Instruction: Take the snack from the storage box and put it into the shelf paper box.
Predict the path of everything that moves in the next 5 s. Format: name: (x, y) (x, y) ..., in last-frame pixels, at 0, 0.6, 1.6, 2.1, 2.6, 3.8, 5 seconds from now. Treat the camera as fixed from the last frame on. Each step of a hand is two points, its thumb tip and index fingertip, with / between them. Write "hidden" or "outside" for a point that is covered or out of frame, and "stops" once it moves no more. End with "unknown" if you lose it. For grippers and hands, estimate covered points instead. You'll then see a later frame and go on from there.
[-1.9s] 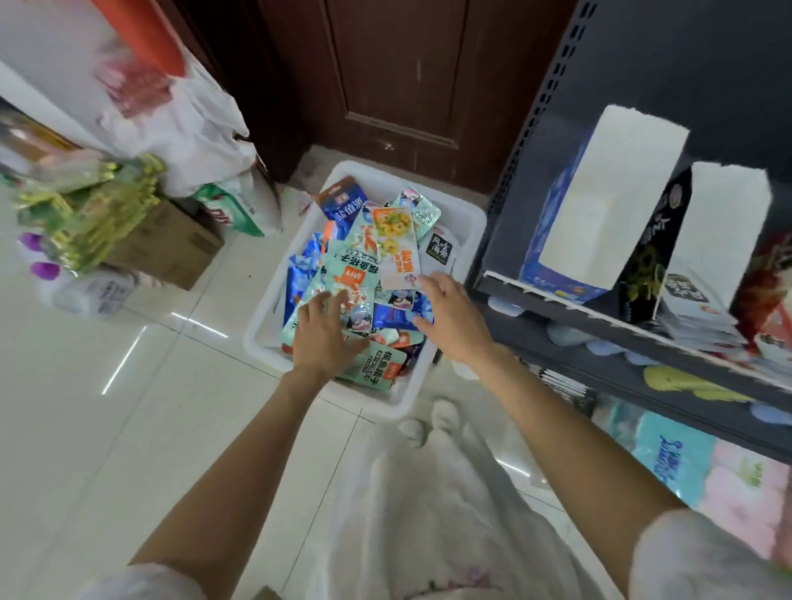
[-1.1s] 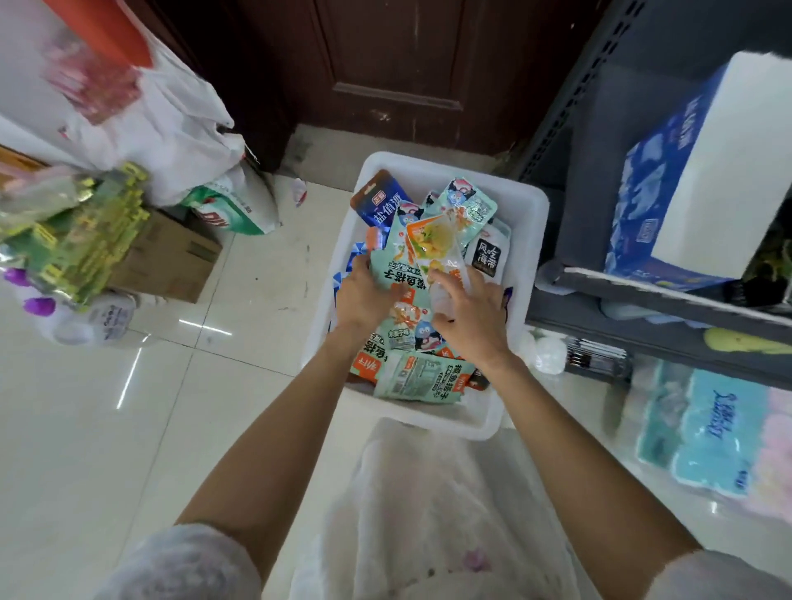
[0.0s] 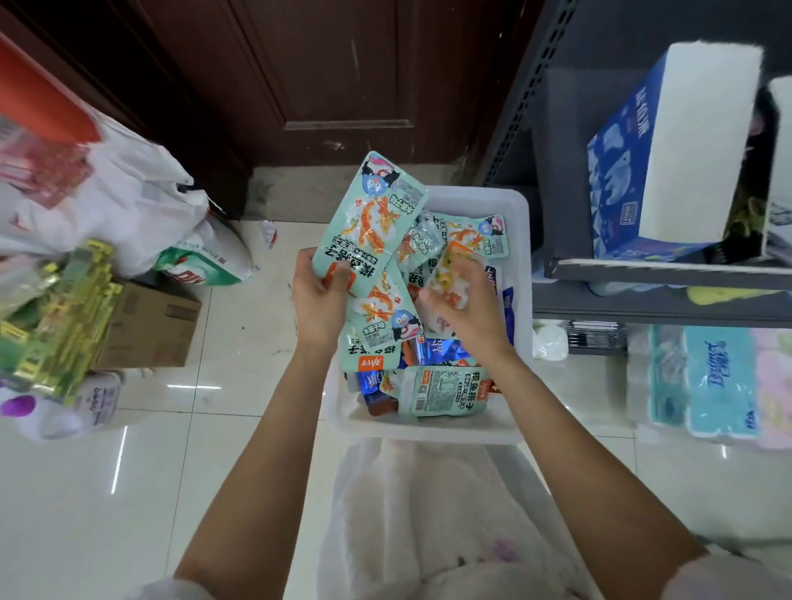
mint green snack packet: (371, 223) (390, 242) (418, 266) (405, 252) (645, 292) outside outside
mint green snack packet: hidden hidden (484, 303) (553, 312) (704, 342) outside outside
mint green snack packet: hidden hidden (371, 252) (354, 237) (582, 254) outside outside
mint green snack packet: (377, 319) (415, 345) (443, 346) (429, 330) (645, 413) outside outside
orange and white snack packet: (448, 285) (474, 265) stops
left hand: (345, 260)/(334, 255) (374, 285)/(357, 266) (402, 300)/(405, 284) (386, 283)/(384, 264) (613, 326)/(607, 282) outside outside
right hand: (420, 289)/(447, 259) (423, 285)/(431, 275) (495, 295)/(493, 283) (591, 265)/(579, 261) (748, 309)/(765, 284) outside outside

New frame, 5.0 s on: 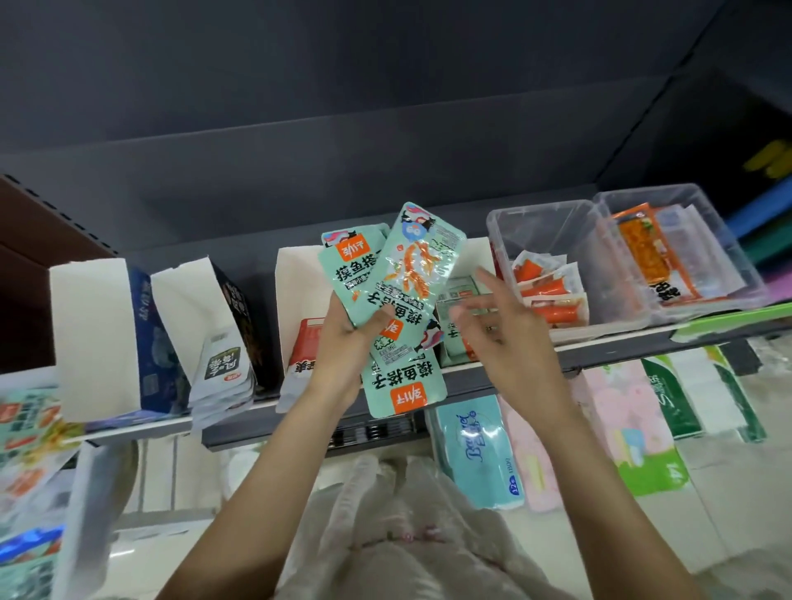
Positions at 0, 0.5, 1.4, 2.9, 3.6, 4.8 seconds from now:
mint green snack packet: (413, 270) (518, 260) hidden (453, 327) hidden hidden
mint green snack packet: (355, 270) (384, 291) (419, 327) (512, 291) (465, 315) hidden
mint green snack packet: (402, 371) (413, 376) (394, 413) (384, 292) (424, 249) (452, 323)
left hand: (391, 308)/(376, 282) (387, 303)/(383, 288) (421, 328)/(399, 300) (400, 318)/(376, 285) (396, 239)/(393, 224) (232, 468)/(237, 468)
right hand: (445, 309)/(460, 271) (533, 285)/(548, 252) (423, 309)/(454, 265) (504, 335)/(517, 317) (492, 366)/(479, 347) (299, 430)/(302, 432)

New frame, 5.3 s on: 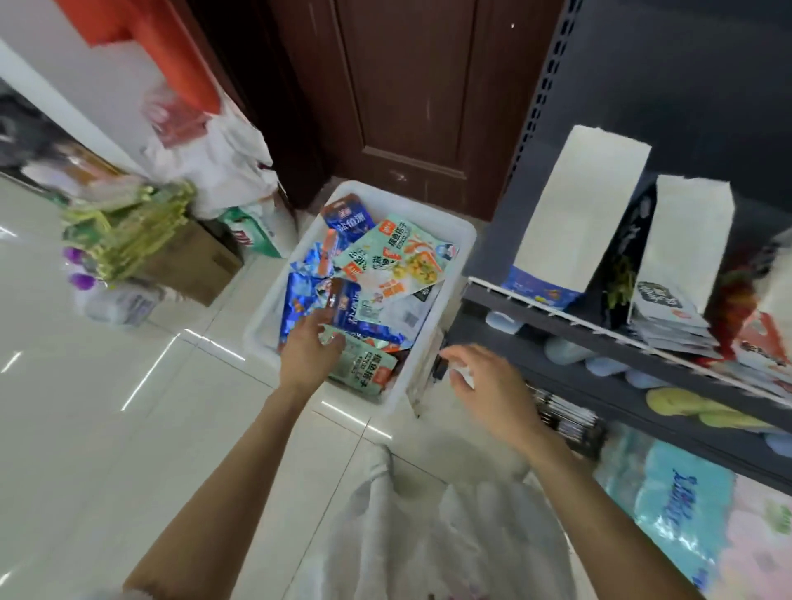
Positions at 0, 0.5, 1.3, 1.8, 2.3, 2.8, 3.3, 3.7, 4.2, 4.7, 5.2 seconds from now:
blue snack pouch: (363, 315) (363, 315) (401, 247) (376, 263) (386, 284) (511, 315) (717, 333) (608, 193) (566, 240) (532, 278) (532, 278)
mint green snack packet: (398, 240) (398, 240) (391, 224) (361, 221) (360, 238) (468, 274) (526, 331) (488, 308) (550, 307) (711, 306) outside
white and black seaweed packet: (408, 309) (414, 280) (424, 231) (305, 237) (370, 276) (455, 328) (546, 413) (511, 383) (543, 377) (705, 395) outside
orange and white snack packet: (406, 275) (406, 275) hidden hidden hidden hidden hidden hidden hidden hidden outside
left hand: (341, 334)/(334, 315) (357, 304)/(336, 279) (342, 275)/(346, 267) (320, 243)/(341, 241) (357, 250)/(359, 240) (471, 284)/(460, 265) (537, 323)/(516, 283) (484, 293)/(467, 258) (539, 286)/(530, 266) (748, 320)/(713, 291) outside
right hand: (451, 369)/(437, 352) (362, 335)/(376, 268) (412, 254)/(429, 238) (372, 285)/(405, 265) (397, 300)/(416, 261) (487, 298)/(509, 296) (768, 324)/(780, 359) (663, 198)/(665, 181) (626, 285)/(608, 258) (702, 347)/(735, 274) outside

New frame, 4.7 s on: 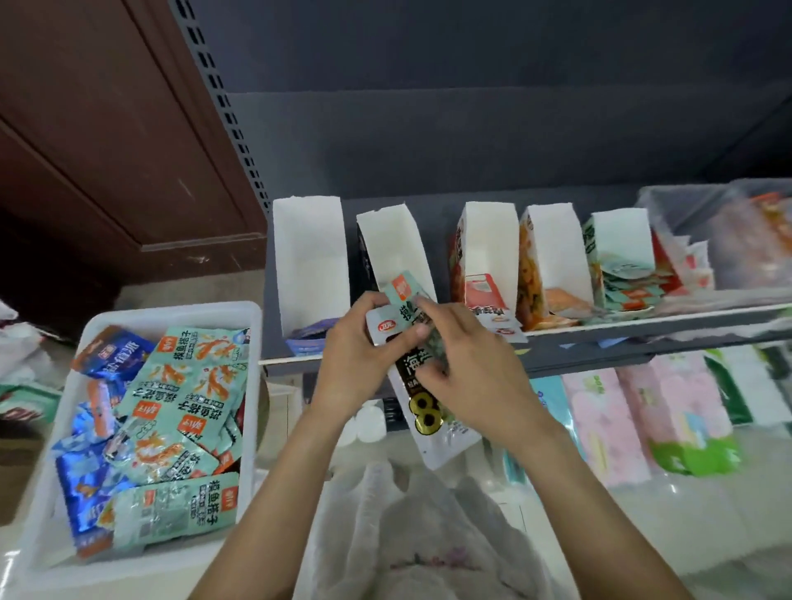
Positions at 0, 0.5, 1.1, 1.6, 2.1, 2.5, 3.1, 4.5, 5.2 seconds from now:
mint green snack packet: (415, 315) (730, 235) (648, 269) hidden hidden hidden hidden hidden hidden
white and black seaweed packet: (423, 398) (535, 353) (614, 328) (587, 276) (504, 273) (527, 262) (425, 291) (414, 311) (414, 311)
orange and white snack packet: hidden (576, 328) (652, 298) (686, 241) (568, 302) stops
blue snack pouch: hidden hidden hidden hidden hidden hidden hidden (85, 457) (98, 472)
left hand: (428, 324)/(408, 306) (537, 293)/(524, 281) (605, 276)/(611, 261) (575, 252)/(578, 242) (491, 274)/(484, 257) (500, 260)/(486, 242) (426, 289)/(435, 277) (103, 483)/(69, 463) (151, 438)/(109, 394)
right hand: (422, 350)/(415, 286) (727, 252)/(745, 231) (687, 261)/(672, 263) (724, 236)/(733, 226) (594, 300)/(582, 292) (574, 260)/(569, 243) (429, 295)/(422, 271) (201, 456)/(193, 420) (168, 449)/(225, 401)

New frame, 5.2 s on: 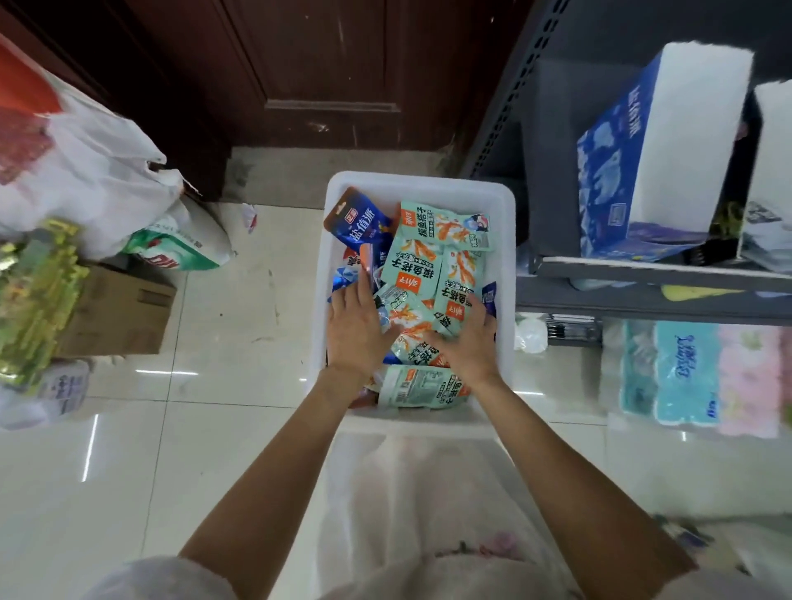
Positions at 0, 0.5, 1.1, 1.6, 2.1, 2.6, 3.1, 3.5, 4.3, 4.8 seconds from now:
mint green snack packet: hidden hidden hidden (448, 316) (498, 317) (527, 323) (717, 345) outside outside hidden
mint green snack packet: (412, 324) (418, 336) (414, 334) (401, 325) (431, 302) (466, 290) (658, 316) outside outside outside
blue snack pouch: (364, 341) (365, 351) (358, 341) (353, 345) (347, 311) (431, 319) (604, 322) outside outside outside
blue snack pouch: hidden hidden hidden hidden (311, 234) (432, 218) (635, 229) outside outside outside
left hand: (403, 318)/(360, 265) (356, 318)/(340, 269) (360, 301)/(348, 294) (357, 308)/(345, 312) (311, 267)/(310, 268) (433, 256)/(421, 242) (647, 299)/(629, 264) outside outside outside
right hand: (422, 331)/(466, 293) (459, 338)/(469, 307) (435, 344)/(462, 314) (402, 333)/(419, 328) (494, 331)/(497, 306) (527, 321)/(535, 311) (723, 344)/(724, 341) outside outside outside

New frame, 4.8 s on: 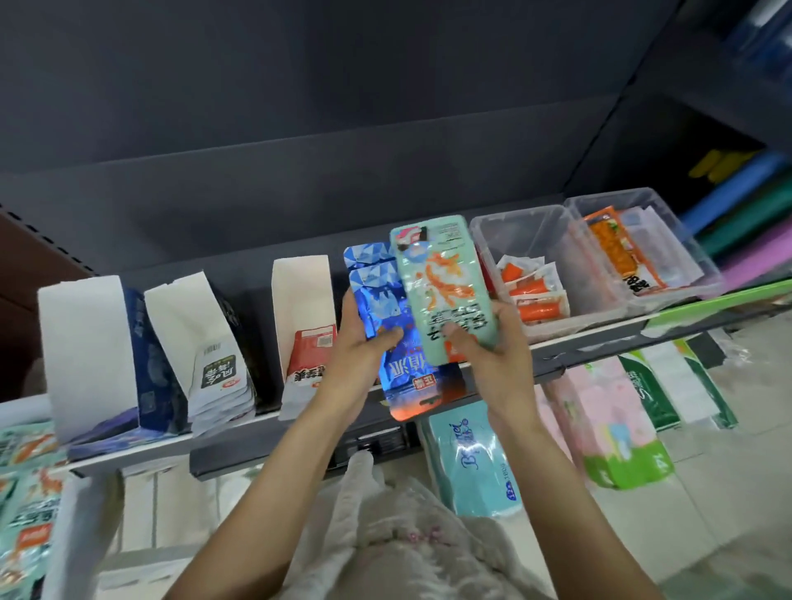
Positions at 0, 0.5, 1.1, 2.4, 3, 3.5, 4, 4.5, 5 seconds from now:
mint green snack packet: (444, 289) (462, 306) (456, 307) hidden hidden hidden hidden hidden hidden
blue snack pouch: (396, 340) (379, 314) (378, 317) (193, 348) (92, 314) (92, 394) (104, 417) stops
blue snack pouch: (370, 257) hidden hidden outside (65, 425) (66, 449) hidden hidden hidden
mint green snack packet: hidden hidden hidden hidden hidden hidden hidden outside (9, 512)
left hand: (398, 328)/(385, 282) (378, 302)/(354, 280) (377, 303)/(345, 284) outside (54, 416)/(74, 404) (69, 472)/(90, 418) outside outside outside
right hand: (444, 324)/(465, 308) (493, 270)/(471, 263) (433, 315)/(445, 295) (201, 334)/(197, 320) (75, 314)/(94, 297) (47, 372)/(51, 369) (19, 424)/(30, 401) outside outside/(47, 495)

